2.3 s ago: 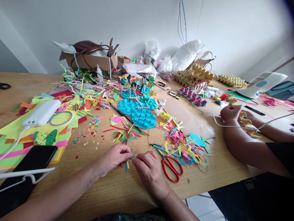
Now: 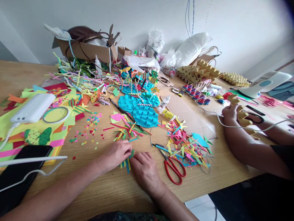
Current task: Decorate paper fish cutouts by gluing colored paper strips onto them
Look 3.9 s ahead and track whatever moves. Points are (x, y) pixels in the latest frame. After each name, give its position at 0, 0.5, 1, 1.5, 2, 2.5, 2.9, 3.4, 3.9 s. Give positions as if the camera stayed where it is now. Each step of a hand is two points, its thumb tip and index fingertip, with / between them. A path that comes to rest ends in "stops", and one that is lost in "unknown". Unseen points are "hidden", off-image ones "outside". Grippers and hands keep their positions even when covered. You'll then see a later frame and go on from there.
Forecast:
left hand: (128, 152)/(128, 156) (128, 151)/(128, 156) (128, 150)/(131, 154) (122, 155)/(127, 158) (124, 171)/(131, 169) (123, 172)/(131, 167) stops
right hand: (132, 160)/(133, 166) (132, 160)/(133, 167) (133, 162)/(132, 167) (138, 160)/(134, 162) (135, 156)/(130, 157) (133, 154)/(131, 156) (132, 152)/(131, 154) (131, 152)/(129, 153) (129, 151)/(129, 152)

